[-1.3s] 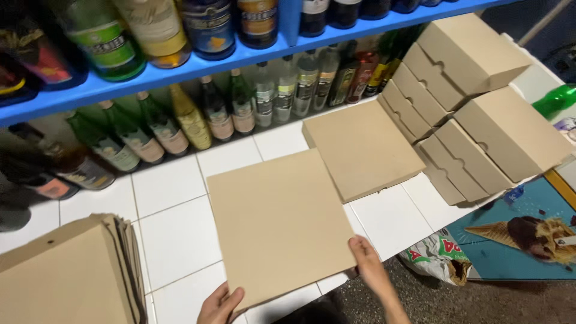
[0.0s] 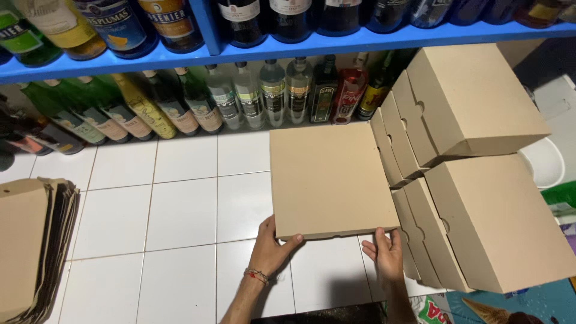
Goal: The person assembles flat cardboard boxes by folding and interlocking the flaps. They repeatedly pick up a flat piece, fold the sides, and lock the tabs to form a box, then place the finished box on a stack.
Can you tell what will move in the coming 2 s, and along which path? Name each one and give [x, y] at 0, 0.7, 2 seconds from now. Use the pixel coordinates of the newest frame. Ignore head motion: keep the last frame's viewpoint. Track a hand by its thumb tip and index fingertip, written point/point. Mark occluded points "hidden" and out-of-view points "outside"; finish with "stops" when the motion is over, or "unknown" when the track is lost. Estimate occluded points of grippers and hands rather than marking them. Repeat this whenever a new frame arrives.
closed brown cardboard pizza box: [330, 182] [344, 158] [344, 158]
flat unfolded cardboard box blank: [18, 248] [18, 248] outside
left hand: [299, 235]/[283, 213] [248, 277]/[244, 272] outside/[6, 308]
right hand: [381, 230]/[388, 225] [309, 254]/[305, 256] outside

